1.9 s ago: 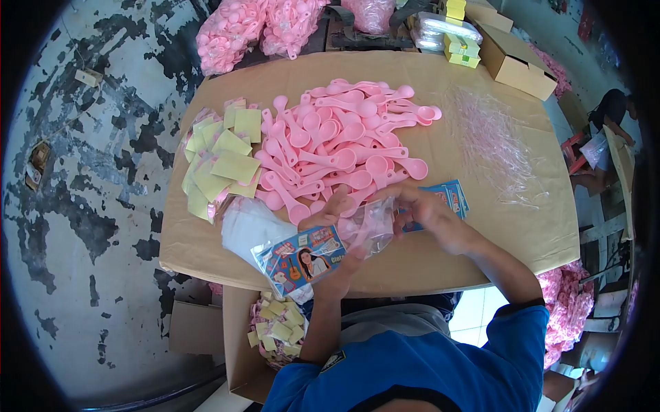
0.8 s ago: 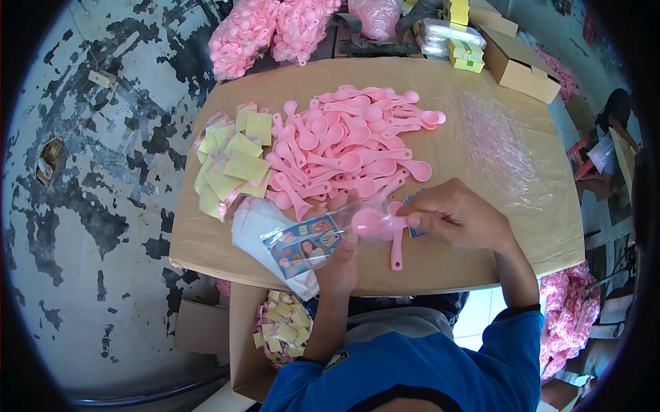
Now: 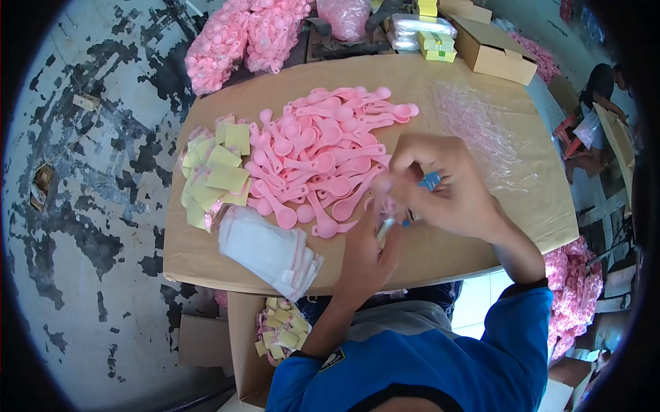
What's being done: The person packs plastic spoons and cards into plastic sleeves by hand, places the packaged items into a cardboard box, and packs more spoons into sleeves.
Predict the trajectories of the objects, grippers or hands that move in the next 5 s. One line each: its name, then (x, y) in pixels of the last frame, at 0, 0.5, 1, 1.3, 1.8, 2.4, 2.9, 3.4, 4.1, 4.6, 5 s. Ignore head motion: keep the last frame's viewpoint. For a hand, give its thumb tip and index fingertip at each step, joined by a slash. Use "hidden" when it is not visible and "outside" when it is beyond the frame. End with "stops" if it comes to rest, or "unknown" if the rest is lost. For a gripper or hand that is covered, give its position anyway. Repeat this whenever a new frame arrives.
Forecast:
clear plastic sleeve: (386, 214) (383, 227) (390, 224) (389, 230) (387, 232) (384, 233) (383, 237) (380, 234) (357, 211) (361, 226) (364, 238)
blue printed card with yellow back: (384, 233) (388, 256) (391, 256) (390, 262) (386, 262) (382, 259) (381, 262) (378, 262) (360, 239) (363, 246) (364, 248)
pink plastic spoon: (387, 204) (392, 227) (398, 231) (399, 236) (398, 236) (391, 232) (389, 238) (393, 241) (373, 216) (366, 216) (368, 217)
left hand: (402, 229)/(390, 200) (373, 232)/(376, 206) (378, 227)/(375, 200) (379, 233)/(377, 207) (371, 226)/(373, 205) (369, 222)/(368, 193) (368, 223)/(367, 192) (362, 214)/(362, 183) (331, 193)/(336, 171) (342, 201)/(356, 188) (337, 228)/(351, 211)
right hand: (382, 191)/(401, 184) (394, 189)/(386, 171) (397, 187)/(388, 163) (397, 196)/(386, 177) (391, 198)/(385, 180) (388, 202)/(387, 190) (384, 204)/(380, 191) (405, 179)/(412, 173) (365, 212)/(360, 198) (368, 215)/(359, 206) (389, 213)/(366, 211)

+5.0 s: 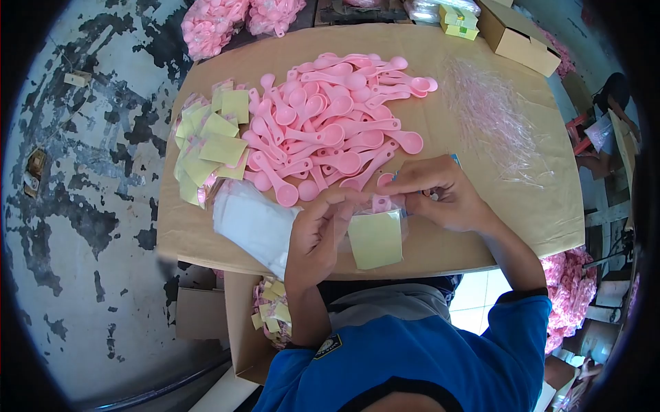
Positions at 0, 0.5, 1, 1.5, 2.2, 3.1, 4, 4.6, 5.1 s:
clear plastic sleeve: (375, 229) (372, 246) (254, 202) hidden hidden hidden hidden hidden hidden
blue printed card with yellow back: (375, 240) (372, 257) (260, 209) hidden hidden hidden hidden hidden hidden
pink plastic spoon: (382, 205) (379, 224) (225, 168) hidden hidden hidden hidden hidden hidden
clear plastic sleeve: hidden hidden hidden hidden (281, 216) (314, 199) (299, 187) (354, 196) (337, 236)
blue printed card with yellow back: hidden hidden (419, 189) (419, 189) (419, 189) (425, 154) (394, 173) (376, 203) (320, 239)
pink plastic spoon: (386, 181) (386, 181) (386, 181) (386, 181) (386, 181) (386, 181) (386, 181) (386, 181) (386, 197)
left hand: (345, 214)/(362, 196) (333, 225)/(353, 224) (239, 194)/(210, 190) (279, 253)/(276, 242) (280, 257)/(273, 243) (326, 195)/(330, 176) (332, 183)/(337, 161) (386, 201)/(376, 166) (368, 243)/(352, 200)
right hand: (406, 202)/(382, 199) (413, 214)/(395, 223) (344, 211)/(339, 207) (289, 216)/(292, 206) (305, 195)/(307, 191) (439, 154)/(436, 146) (409, 183)/(401, 173) (394, 206)/(380, 192) (360, 231)/(366, 228)

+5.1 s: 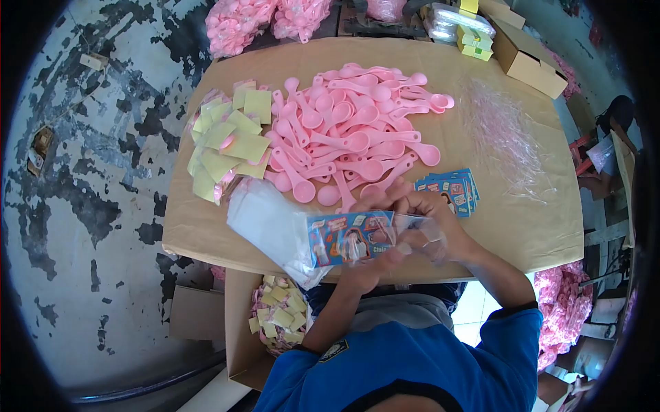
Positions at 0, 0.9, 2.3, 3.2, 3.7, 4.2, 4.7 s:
clear plastic sleeve: (366, 237) (328, 233) (450, 223) (439, 231) (408, 209) (413, 217) (420, 209)
blue printed card with yellow back: (351, 238) (299, 239) (451, 250) (436, 260) (409, 240) (414, 236) (419, 228)
pink plastic spoon: (407, 228) (408, 226) (452, 220) (442, 232) (412, 207) (417, 200) (420, 202)
left hand: (398, 243)/(385, 202) (343, 245)/(318, 199) (422, 220)/(425, 201) (418, 217)/(422, 181) (383, 188)/(379, 160) (389, 187)/(402, 177) (405, 193)/(414, 178)
right hand: (386, 233)/(391, 231) (417, 240)/(415, 226) (459, 199)/(454, 176) (442, 193)/(443, 180) (518, 128)/(512, 123) (426, 196)/(419, 189) (434, 198)/(421, 186)

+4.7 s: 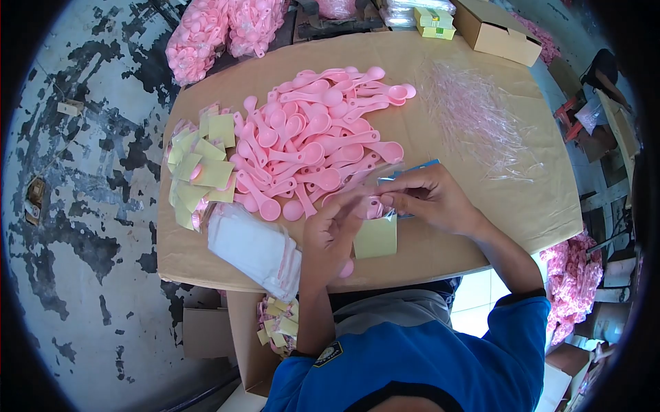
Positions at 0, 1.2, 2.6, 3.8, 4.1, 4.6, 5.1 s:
clear plastic sleeve: (375, 216) (180, 191) hidden hidden hidden hidden hidden
blue printed card with yellow back: (375, 236) (186, 196) hidden hidden hidden hidden hidden
pink plastic spoon: (374, 208) (143, 174) hidden hidden hidden hidden hidden
clear plastic sleeve: hidden hidden (312, 214) (276, 219) (267, 210) (271, 217) (332, 226)
blue printed card with yellow back: (407, 196) (407, 196) (407, 196) (403, 175) (376, 188) (368, 209) (344, 219)
left hand: (356, 202)/(366, 184) (160, 194)/(144, 185) (171, 194)/(163, 186) (303, 212)/(309, 200) (313, 197)/(314, 180) (331, 202)/(332, 183) (364, 214)/(357, 177)
right hand: (388, 202)/(374, 191) (315, 250)/(314, 239) (357, 211)/(353, 211) (420, 170)/(420, 162) (392, 190)/(386, 183) (383, 209)/(377, 205) (369, 224)/(360, 218)

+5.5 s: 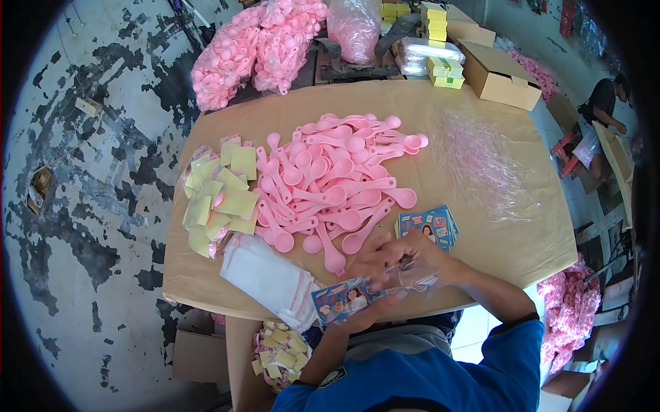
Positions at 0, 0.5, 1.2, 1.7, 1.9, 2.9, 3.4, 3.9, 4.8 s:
clear plastic sleeve: (373, 288) (323, 265) (446, 232) (397, 255) (399, 278) (397, 278) (387, 251) (389, 251) (395, 269)
blue printed card with yellow back: (348, 299) (302, 275) (423, 237) (412, 269) (421, 289) (396, 301) (393, 275) (392, 269) (396, 275)
pink plastic spoon: hidden hidden (433, 235) (395, 252) (398, 271) (398, 271) (389, 248) (388, 236) (396, 245)
left hand: (396, 294)/(382, 259) (348, 273)/(314, 241) (374, 278)/(355, 209) (422, 273)/(416, 240) (417, 270)/(419, 242) (393, 256)/(393, 235) (371, 232)/(385, 224) (370, 234)/(380, 223) (369, 253)/(385, 243)
right hand: (379, 277)/(379, 274) (389, 184)/(385, 169) (488, 221)/(483, 209) (449, 217)/(442, 187) (431, 231)/(418, 203) (407, 239)/(408, 225) (483, 151)/(475, 140) (400, 239)/(392, 226) (427, 245)/(413, 251)

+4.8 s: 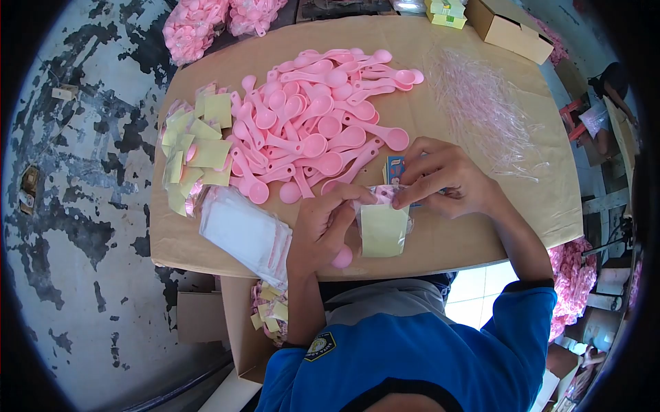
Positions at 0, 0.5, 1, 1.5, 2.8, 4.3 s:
clear plastic sleeve: (384, 221) (319, 217) (219, 207) (149, 199) stops
blue printed card with yellow back: (384, 230) (327, 224) (222, 209) (149, 196) stops
pink plastic spoon: (385, 194) (292, 193) (209, 204) (150, 213) stops
clear plastic sleeve: hidden hidden hidden (247, 194) (274, 205) (242, 259)
blue printed card with yellow back: (398, 171) (398, 171) (398, 171) (398, 171) (385, 191) (210, 277)
left hand: (350, 204)/(368, 192) (302, 230)/(263, 228) (219, 245)/(213, 234) (266, 267)/(258, 255) (312, 197)/(323, 183) (260, 277)/(213, 230)
right hand: (419, 197)/(401, 204) (406, 192)/(380, 195) (274, 225)/(281, 210) (280, 194)/(285, 192) (393, 192)/(383, 186) (344, 212)/(323, 207)

